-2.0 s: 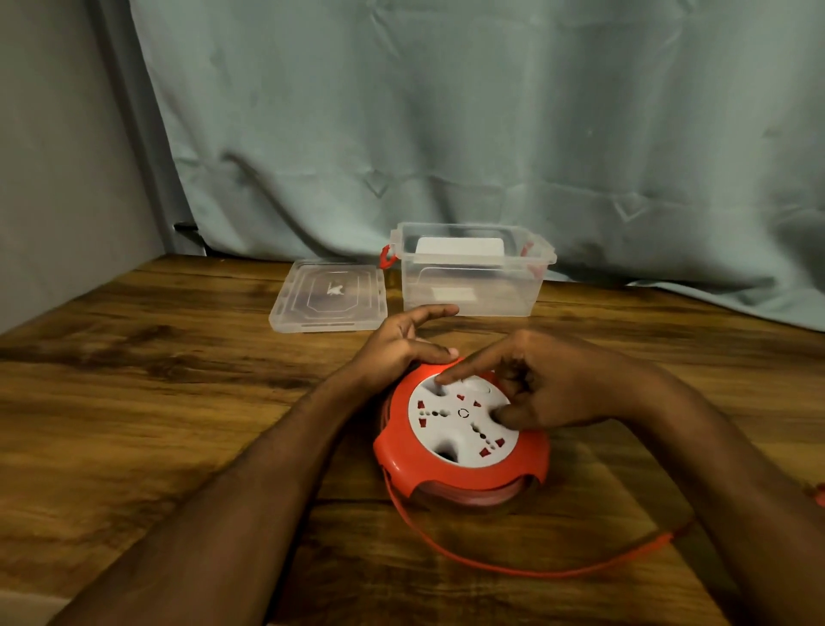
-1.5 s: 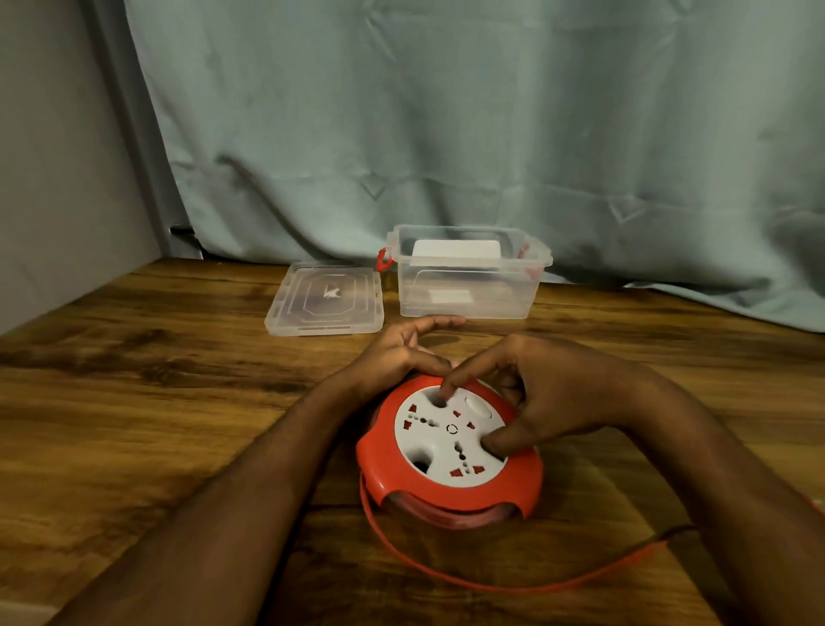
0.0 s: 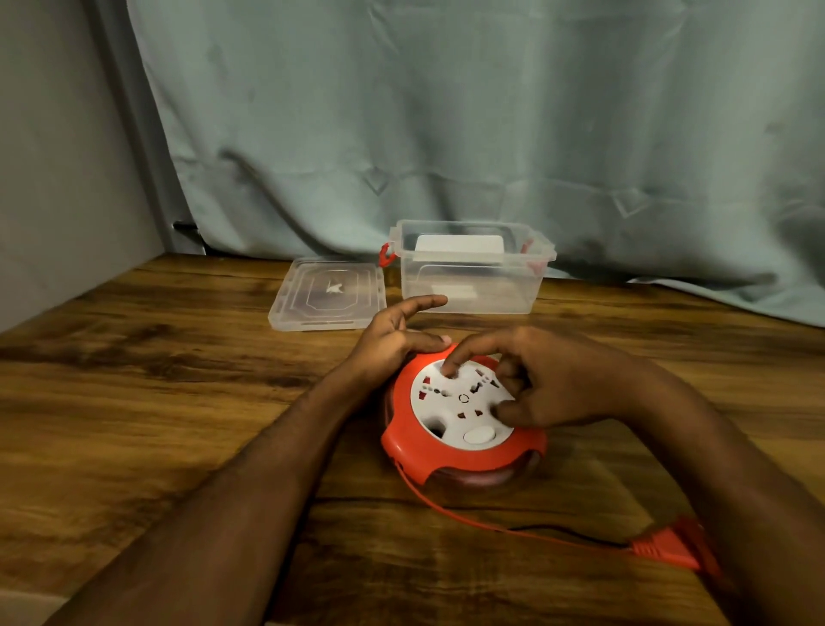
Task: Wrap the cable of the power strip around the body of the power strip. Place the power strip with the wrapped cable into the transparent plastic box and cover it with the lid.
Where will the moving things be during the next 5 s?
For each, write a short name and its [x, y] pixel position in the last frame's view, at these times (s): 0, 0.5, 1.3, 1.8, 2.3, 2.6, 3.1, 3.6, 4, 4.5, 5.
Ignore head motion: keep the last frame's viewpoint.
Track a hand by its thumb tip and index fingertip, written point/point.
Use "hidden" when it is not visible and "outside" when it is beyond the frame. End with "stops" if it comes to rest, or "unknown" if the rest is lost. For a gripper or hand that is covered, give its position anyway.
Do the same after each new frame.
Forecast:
round red and white power strip: [464, 412] [459, 421] [456, 426] [456, 390] [461, 403] [457, 421] [459, 403] [456, 393] [480, 409] [491, 443] [491, 443]
left hand: [447, 344]/[449, 299] [452, 350]/[455, 301] [449, 355]/[454, 305] [430, 328]/[424, 297] [442, 338]/[441, 301] [450, 351]/[458, 308] [440, 338]/[435, 304] [426, 331]/[425, 313] [454, 357]/[459, 347] [420, 301]/[411, 281] [411, 272]/[397, 250]
right hand: [491, 405]/[446, 368] [480, 433]/[450, 377] [475, 441]/[455, 385] [441, 412]/[489, 385] [483, 393]/[440, 363] [483, 433]/[445, 379] [448, 422]/[489, 388] [434, 404]/[489, 387] [459, 367]/[474, 360] [528, 259]/[541, 259] [536, 267]/[550, 260]

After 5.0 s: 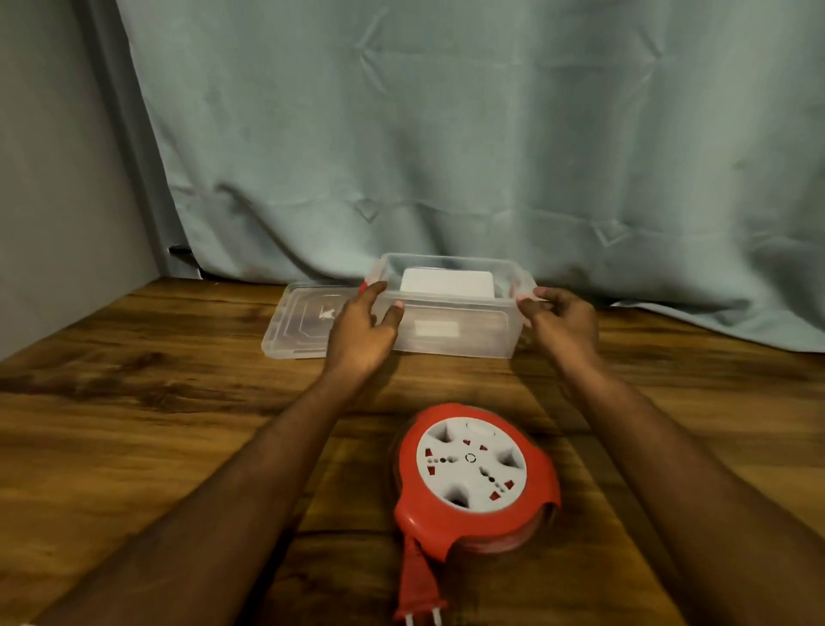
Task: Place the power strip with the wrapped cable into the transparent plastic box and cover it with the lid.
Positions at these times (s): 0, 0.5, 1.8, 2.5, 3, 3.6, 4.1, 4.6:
round red and white power strip: [474, 474] [474, 474] [461, 229] [443, 350] stops
clear plastic box with red latches: [450, 307] [449, 357] [458, 361] stops
clear plastic lid: [318, 320] [318, 320] [318, 320] [318, 320] [318, 320] [318, 319] [277, 235] [446, 299]
left hand: [399, 302]/[386, 280] [373, 379]/[367, 326] [376, 384]/[368, 330] [383, 399]/[371, 331] [362, 412]/[367, 334] [315, 357]/[317, 342] [244, 213]/[227, 204] [352, 282]/[362, 280]
right hand: [518, 296]/[533, 289] [542, 368]/[559, 351] [474, 199]/[447, 128] [447, 317]/[429, 287] [531, 321]/[567, 297] [526, 336]/[560, 323] [526, 334]/[564, 320] [604, 335]/[582, 316]

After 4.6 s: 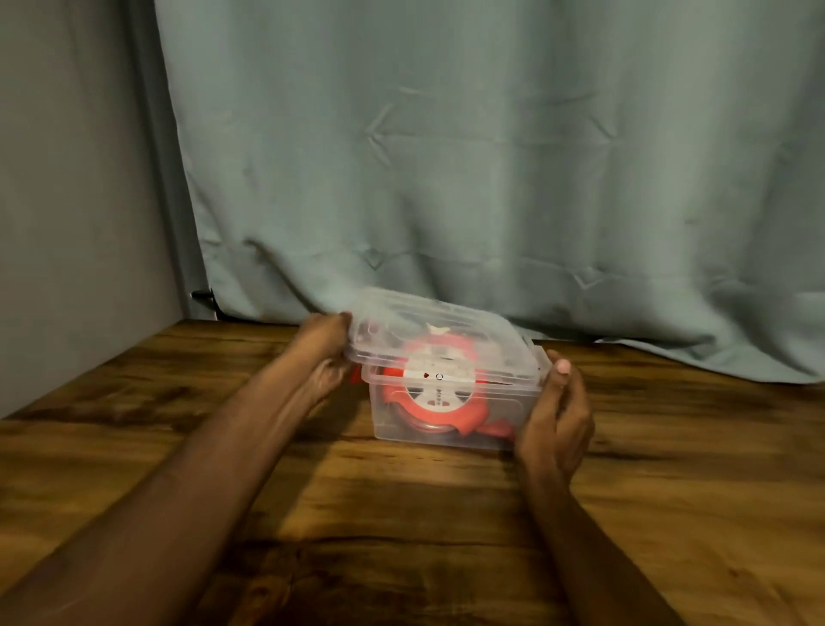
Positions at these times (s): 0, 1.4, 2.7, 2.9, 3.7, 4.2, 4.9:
round red and white power strip: [438, 382] [438, 382] [438, 382] [438, 382] [438, 382] [440, 357] [435, 321]
clear plastic box with red latches: [451, 388] [451, 388] [451, 388] [451, 388] [451, 388] [454, 361] [445, 323]
clear plastic lid: [442, 337] [455, 353] [456, 353] [456, 353] [456, 353] [455, 331] [446, 300]
left hand: [362, 322]/[370, 321] [390, 336]/[391, 328] [396, 358]/[395, 369] [397, 359]/[396, 370] [374, 350]/[376, 338] [406, 358]/[407, 345] [409, 317]/[411, 299]
right hand: [572, 364]/[557, 349] [535, 356]/[551, 337] [522, 350]/[531, 365] [537, 347]/[560, 358] [552, 343]/[558, 349] [503, 347]/[502, 358] [483, 309]/[485, 317]

